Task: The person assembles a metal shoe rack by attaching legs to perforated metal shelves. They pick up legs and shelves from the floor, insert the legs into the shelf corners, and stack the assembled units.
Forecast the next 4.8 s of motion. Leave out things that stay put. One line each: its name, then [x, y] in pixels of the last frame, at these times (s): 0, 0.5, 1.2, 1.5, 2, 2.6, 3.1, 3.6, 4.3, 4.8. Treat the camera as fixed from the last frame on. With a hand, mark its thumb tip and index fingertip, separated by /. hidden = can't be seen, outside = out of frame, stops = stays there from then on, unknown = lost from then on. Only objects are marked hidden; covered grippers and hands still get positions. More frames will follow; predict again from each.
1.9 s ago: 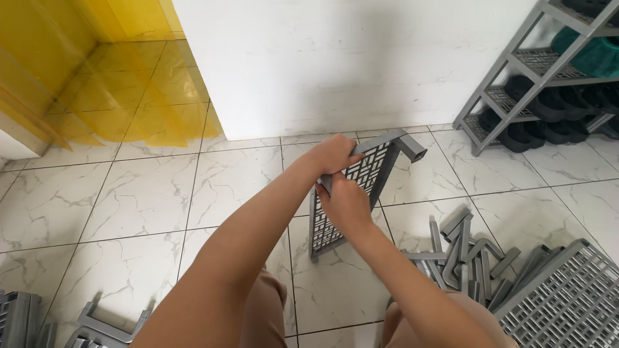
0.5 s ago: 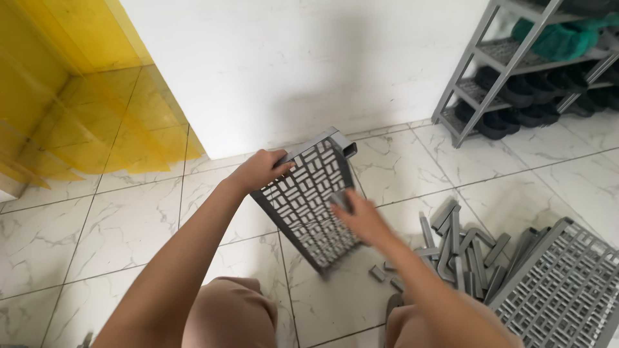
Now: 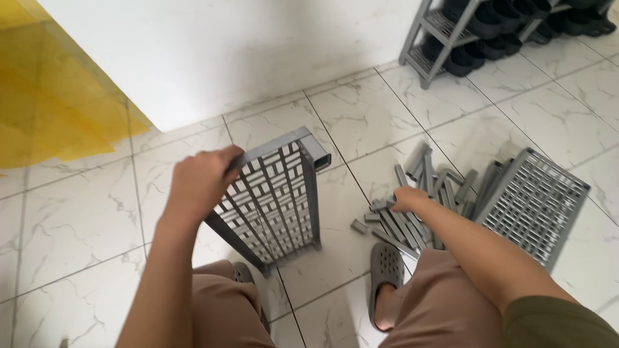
gray perforated shelf panel: [271, 205] [276, 194] [278, 184] [281, 186] [282, 182] [280, 179] [272, 179] [286, 182] [311, 195] [287, 203]
short gray square leg: [317, 155] [340, 140] [322, 131] [322, 133] [325, 128] [323, 127] [328, 155] [391, 195] hidden hidden
left hand: [242, 165]/[240, 156] [267, 149]/[260, 144] [304, 132]/[291, 126] [305, 133]/[291, 127] [307, 130]/[294, 128] [305, 128]/[292, 127] [288, 122]/[274, 119] [306, 136]/[293, 133] [345, 174]/[344, 161] [265, 213]/[246, 189]
right hand: [394, 212]/[399, 201] [333, 143]/[345, 146] [314, 141]/[332, 146] [317, 141]/[335, 142] [319, 137]/[338, 137] [317, 140]/[335, 140] [322, 166]/[341, 162] [395, 204]/[404, 197] [366, 150]/[348, 177] [331, 197]/[324, 204]

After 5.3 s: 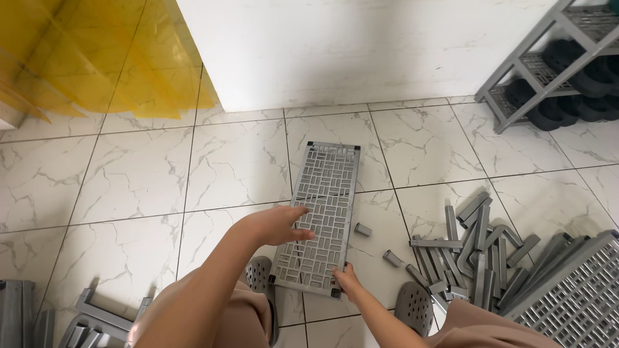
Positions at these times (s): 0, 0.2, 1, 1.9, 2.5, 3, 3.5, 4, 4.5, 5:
gray perforated shelf panel: [322, 213] [319, 207] [321, 188] [416, 150] [576, 279] [573, 295] [614, 297] [593, 284] outside outside
left hand: [314, 238]/[304, 210] [313, 237]/[305, 211] [326, 276]/[319, 253] [368, 217]/[350, 188] [439, 280]/[444, 261] [309, 246]/[308, 234] [300, 253]/[301, 242] [295, 267]/[298, 255] [289, 229]/[290, 218] [263, 200]/[264, 190]
right hand: [332, 265]/[340, 261] [333, 257]/[347, 254] [367, 248]/[364, 240] [438, 198]/[435, 205] [582, 345]/outside outside [423, 310]/[432, 292] [438, 315]/[428, 284] [461, 335]/[455, 310] [475, 336]/[470, 308]

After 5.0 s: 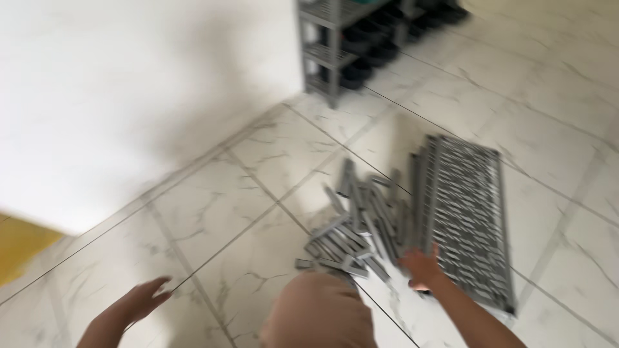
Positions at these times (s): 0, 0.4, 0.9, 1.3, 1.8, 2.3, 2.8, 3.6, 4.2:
left hand: [170, 292]/[170, 279] [115, 283]/[70, 262] outside unknown
right hand: [416, 286]/[402, 264] [346, 169]/[347, 152] [76, 257]/[41, 222] outside outside outside outside outside outside

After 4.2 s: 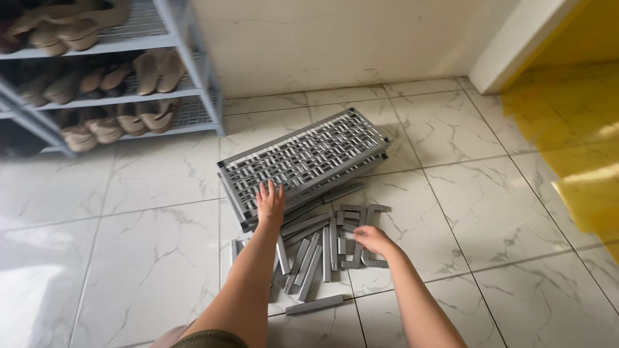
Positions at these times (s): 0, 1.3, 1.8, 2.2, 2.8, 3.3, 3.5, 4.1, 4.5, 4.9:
gray perforated shelf panel: [304, 162] [336, 190] [354, 239] [240, 288] [170, 173] [164, 132] [79, 145] hidden outside outside
short gray square leg: hidden hidden hidden hidden hidden [349, 225] [331, 196] [291, 199] [245, 295] [238, 281]
left hand: [277, 209]/[280, 185] [228, 234]/[237, 209] [266, 288]/[253, 229] [199, 221]/[195, 191] [160, 223]/[132, 188] [166, 231]/[138, 206] [172, 233]/[140, 205] [223, 300]/[118, 214] [228, 334]/[162, 225] [248, 332]/[201, 229]
right hand: [354, 236]/[354, 232] [383, 174]/[399, 182] [403, 196]/[388, 203] [295, 222]/[294, 217] [347, 255]/[345, 239] [337, 223]/[343, 221] [324, 204]/[333, 197] [301, 229]/[290, 188] [246, 327]/[235, 270] [239, 304]/[237, 260]

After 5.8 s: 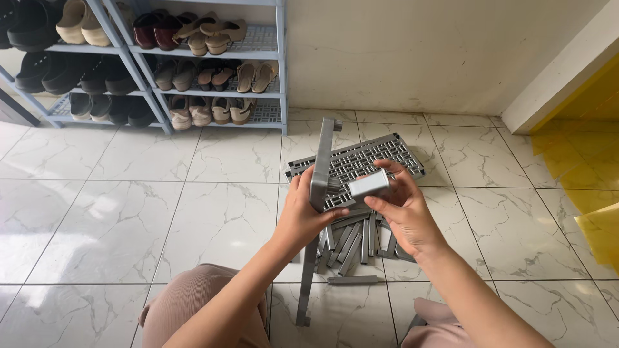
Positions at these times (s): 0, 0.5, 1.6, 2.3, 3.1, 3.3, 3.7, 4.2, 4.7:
gray perforated shelf panel: [315, 208] [323, 208] [334, 213] [340, 215] [336, 219] [336, 220] [332, 210] [330, 209] [310, 221]
short gray square leg: [369, 185] [365, 193] [361, 221] [345, 194] [342, 201] [341, 202] [328, 192] [302, 176] [248, 207]
left hand: [348, 216]/[317, 164] [356, 219]/[325, 168] [375, 248]/[334, 183] [351, 221]/[339, 155] [341, 231]/[333, 170] [340, 230]/[331, 169] [327, 216]/[320, 159] [305, 189]/[306, 139] [367, 224]/[359, 170]
right hand: [372, 202]/[377, 172] [358, 202]/[359, 185] [366, 242]/[358, 173] [344, 220]/[353, 161] [342, 229]/[350, 172] [341, 228]/[351, 173] [357, 220]/[371, 155] [395, 186]/[390, 178] [357, 210]/[359, 181]

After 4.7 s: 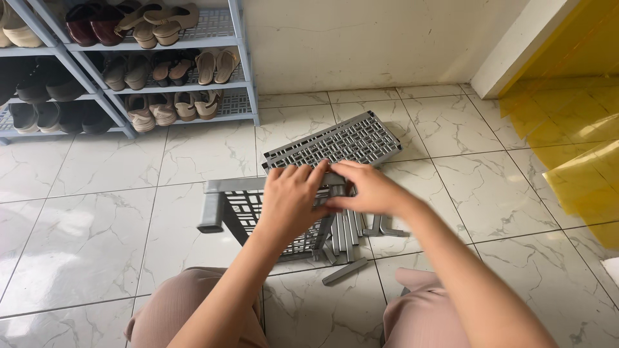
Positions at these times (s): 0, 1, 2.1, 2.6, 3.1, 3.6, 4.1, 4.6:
gray perforated shelf panel: [280, 217] [282, 191] [260, 201] [256, 218] [254, 214] [253, 214] [255, 214] [259, 215]
short gray square leg: [211, 213] hidden [185, 206] [189, 207] stops
short gray square leg: hidden [371, 205] [355, 147] [340, 184] [334, 189] [335, 186] [325, 186] [328, 192]
left hand: [340, 214]/[325, 159] [261, 186]/[243, 149] [304, 167]/[285, 130] [320, 215]/[301, 146] [332, 218]/[300, 148] [331, 221]/[303, 149] [332, 214]/[305, 151] [326, 224]/[305, 154]
right hand: [329, 200]/[328, 169] [368, 217]/[371, 204] [354, 147]/[355, 132] [340, 180]/[338, 164] [336, 182]/[336, 173] [348, 204]/[333, 190] [333, 206]/[325, 191] [327, 222]/[326, 156]

